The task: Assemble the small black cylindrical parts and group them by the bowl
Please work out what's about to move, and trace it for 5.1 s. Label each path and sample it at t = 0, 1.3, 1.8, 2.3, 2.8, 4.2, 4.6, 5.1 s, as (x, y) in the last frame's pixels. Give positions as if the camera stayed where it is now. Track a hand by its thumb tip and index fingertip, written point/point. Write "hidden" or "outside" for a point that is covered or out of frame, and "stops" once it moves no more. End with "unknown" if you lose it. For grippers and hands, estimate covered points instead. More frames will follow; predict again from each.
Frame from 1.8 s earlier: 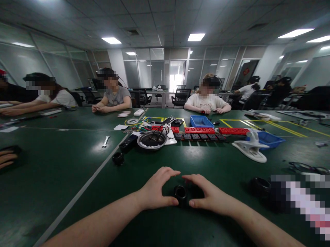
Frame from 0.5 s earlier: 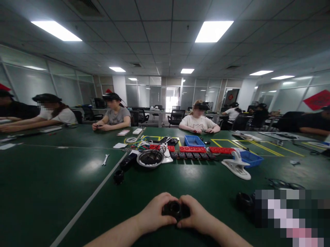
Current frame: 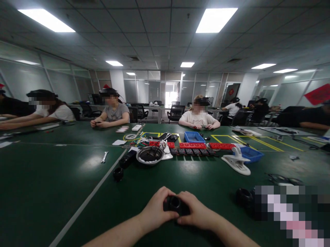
black cylindrical base: (173, 208) (172, 209) (173, 208) (174, 209) (177, 214) (176, 212) stops
left hand: (176, 216)/(175, 199) (178, 218)/(180, 199) (177, 213)/(178, 195) (178, 216)/(178, 199) (179, 222)/(181, 203) (180, 221)/(181, 202) (179, 221)/(181, 203) (179, 220)/(177, 203)
right hand: (178, 225)/(173, 203) (182, 222)/(179, 209) (178, 221)/(177, 200) (177, 219)/(183, 208) (181, 226)/(182, 211) (181, 222)/(181, 210) (180, 226)/(177, 207) (178, 222)/(177, 204)

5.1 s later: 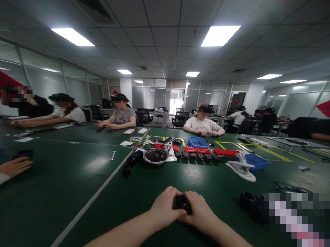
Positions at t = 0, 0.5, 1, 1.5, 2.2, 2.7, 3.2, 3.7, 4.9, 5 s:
right hand: (183, 218)/(182, 202) (181, 216)/(185, 206) (187, 222)/(185, 209) (185, 222)/(182, 206) (188, 223)/(185, 211) (180, 218)/(186, 205) (182, 218)/(185, 206) (185, 220)/(185, 208) stops

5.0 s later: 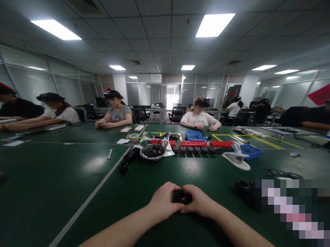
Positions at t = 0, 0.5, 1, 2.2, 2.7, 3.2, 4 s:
black cylindrical cap: (180, 196) (180, 195) (181, 196) (180, 194) (179, 193) (179, 193) (185, 182)
left hand: (183, 209)/(181, 194) (184, 209)/(181, 193) (182, 207)/(182, 193) (182, 204)/(182, 192) (181, 201)/(179, 190) (180, 203)/(179, 190) (181, 205)/(177, 195)
right hand: (181, 211)/(183, 199) (182, 209)/(181, 200) (185, 216)/(180, 199) (185, 209)/(182, 199) (178, 210)/(179, 192) (177, 205)/(183, 196) (183, 189)/(184, 177)

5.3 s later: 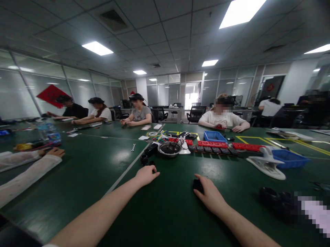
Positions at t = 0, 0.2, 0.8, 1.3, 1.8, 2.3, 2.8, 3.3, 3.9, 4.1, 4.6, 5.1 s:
black cylindrical cap: (197, 185) (198, 185) (191, 184) (175, 180) (152, 152) (151, 153) (153, 158) stops
black cylindrical base: (154, 171) (154, 168) (152, 162) stops
black cylindrical fitting: (268, 197) (268, 197) (268, 197) (268, 197) (268, 197) (268, 197) (268, 197) (268, 197) (268, 197) (268, 197) (254, 189) (197, 192)
left hand: (159, 173)/(156, 173) (159, 170)/(157, 169) (194, 188)/(192, 170) (177, 187)/(177, 179) (156, 156)/(155, 149) (153, 156)/(154, 149) (154, 161)/(156, 155) (159, 153)/(159, 150) outside/(209, 208) outside/(208, 211) outside/(209, 211) (186, 190)/(181, 168)
right hand: (197, 190)/(194, 176) (196, 189)/(194, 175) (198, 182)/(196, 175) (198, 186)/(196, 182) (196, 186)/(194, 184) (196, 186)/(193, 184) (196, 186)/(194, 184) (196, 182)/(195, 184) (241, 164)/(248, 152) (270, 177)/(277, 171) (251, 191)/(251, 183) (210, 168)/(210, 179)

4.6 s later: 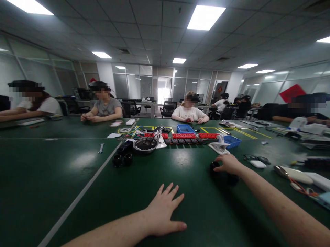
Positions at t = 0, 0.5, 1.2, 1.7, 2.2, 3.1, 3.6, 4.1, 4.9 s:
black cylindrical fitting: (215, 167) (176, 181) (178, 177) (176, 178) stops
left hand: (188, 231)/(186, 194) (167, 182)/(160, 162) (183, 191)/(179, 168) (182, 190)/(179, 171) (180, 185)/(175, 175) (177, 186)/(176, 175) (176, 187)/(175, 176) (178, 191)/(178, 177) (176, 190)/(175, 176)
right hand: (213, 169)/(213, 163) (186, 157)/(186, 166) (187, 193)/(178, 179) (181, 192)/(178, 183) (176, 186)/(178, 179) (178, 192)/(176, 181) (175, 193)/(176, 180) (177, 194)/(179, 184) (175, 191)/(179, 183)

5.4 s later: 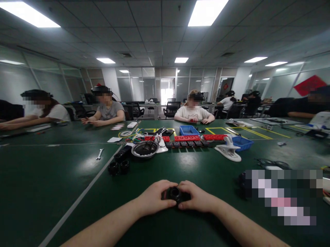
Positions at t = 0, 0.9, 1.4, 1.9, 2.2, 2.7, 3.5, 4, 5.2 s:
left hand: (175, 205)/(180, 188) (175, 206)/(177, 190) (173, 207)/(177, 191) (175, 204)/(174, 189) (173, 210)/(176, 191) (175, 207)/(174, 191) (174, 208)/(173, 191) (175, 206)/(174, 188) (177, 210)/(178, 190)
right hand: (180, 209)/(176, 198) (178, 208)/(178, 198) (177, 210)/(174, 197) (172, 210)/(176, 193) (181, 213)/(174, 199) (172, 212)/(173, 193) (175, 212)/(173, 196) (172, 207)/(177, 195) (176, 209)/(177, 197)

